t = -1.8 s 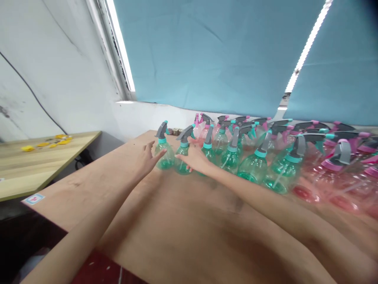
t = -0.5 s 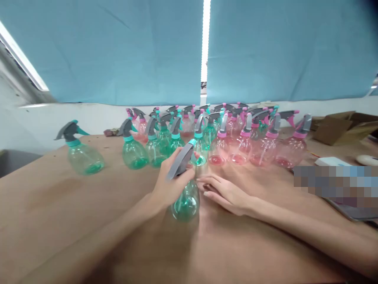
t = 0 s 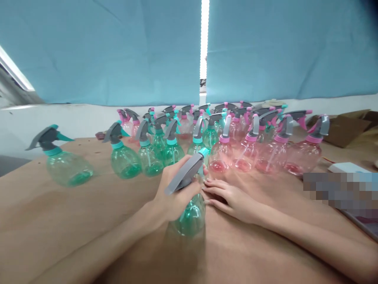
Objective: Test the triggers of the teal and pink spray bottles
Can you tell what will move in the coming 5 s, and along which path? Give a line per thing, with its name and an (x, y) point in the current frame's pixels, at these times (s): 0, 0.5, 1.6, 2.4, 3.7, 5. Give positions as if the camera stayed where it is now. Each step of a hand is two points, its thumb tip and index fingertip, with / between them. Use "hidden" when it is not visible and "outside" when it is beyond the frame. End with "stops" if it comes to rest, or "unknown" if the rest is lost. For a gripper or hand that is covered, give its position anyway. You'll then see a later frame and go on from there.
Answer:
teal spray bottle with grey trigger head: (190, 201) (193, 195) (193, 194) stops
left hand: (199, 183)/(205, 175) (198, 178)/(203, 165) (200, 177)/(206, 162) (201, 176)/(205, 162) (199, 176)/(203, 166) (198, 177)/(202, 157)

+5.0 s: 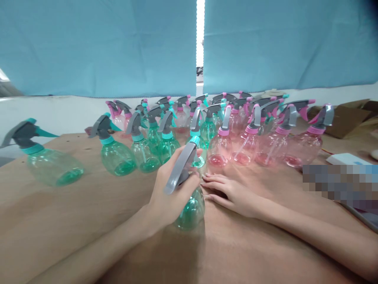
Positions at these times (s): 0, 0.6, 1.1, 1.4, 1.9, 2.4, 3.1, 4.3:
left hand: (196, 175)/(200, 153) (196, 172)/(200, 150) (194, 167)/(195, 145) (196, 167)/(196, 147) (195, 168)/(200, 154) (192, 170)/(199, 162) (192, 170)/(201, 157) (194, 169)/(199, 146)

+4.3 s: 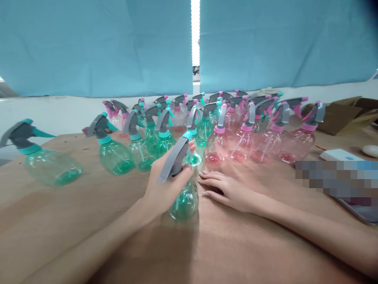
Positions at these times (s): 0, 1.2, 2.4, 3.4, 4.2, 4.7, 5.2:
left hand: (189, 167)/(194, 144) (195, 172)/(199, 148) (191, 174)/(195, 159) (198, 169)/(198, 144) (195, 174)/(203, 147) (192, 174)/(202, 153) (192, 174)/(193, 168)

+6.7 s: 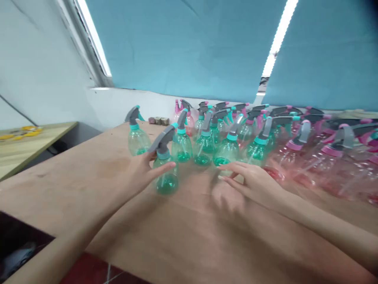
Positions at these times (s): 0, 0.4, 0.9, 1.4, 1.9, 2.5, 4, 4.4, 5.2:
teal spray bottle with grey trigger head: (165, 164) (155, 148) (161, 140) (160, 138) (161, 134) stops
teal spray bottle with grey trigger head: (182, 141) (182, 141) (180, 142) (180, 142) (186, 160) (243, 182) (265, 190) stops
left hand: (173, 162)/(167, 157) (160, 143)/(156, 139) (165, 135)/(159, 128) (162, 135)/(156, 125) (165, 177)/(166, 167) (233, 198)/(229, 198) (281, 178)/(291, 162) (290, 180)/(296, 170) (286, 179)/(295, 166)
right hand: (225, 177)/(218, 171) (180, 149)/(184, 133) (172, 143)/(182, 132) (173, 145)/(184, 131) (181, 167)/(191, 159) (241, 196)/(250, 183) (282, 232)/(266, 192) unknown

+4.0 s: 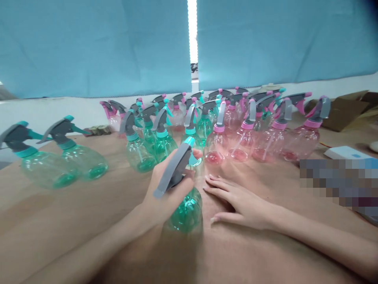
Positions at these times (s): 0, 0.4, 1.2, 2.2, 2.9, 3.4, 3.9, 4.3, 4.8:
left hand: (192, 178)/(200, 158) (195, 180)/(203, 165) (192, 179)/(201, 161) (190, 178)/(200, 159) (192, 178)/(200, 160) (191, 179)/(202, 165) (189, 181)/(196, 173) (194, 178)/(202, 159) (199, 179)/(204, 155)

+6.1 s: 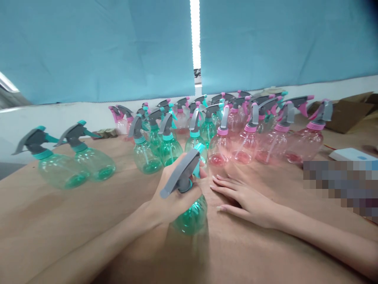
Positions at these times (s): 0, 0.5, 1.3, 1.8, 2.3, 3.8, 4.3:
left hand: (198, 188)/(202, 175) (200, 183)/(207, 163) (203, 184)/(210, 155) (199, 185)/(210, 165) (201, 186)/(203, 174) (199, 185)/(209, 159) (199, 185)/(208, 166)

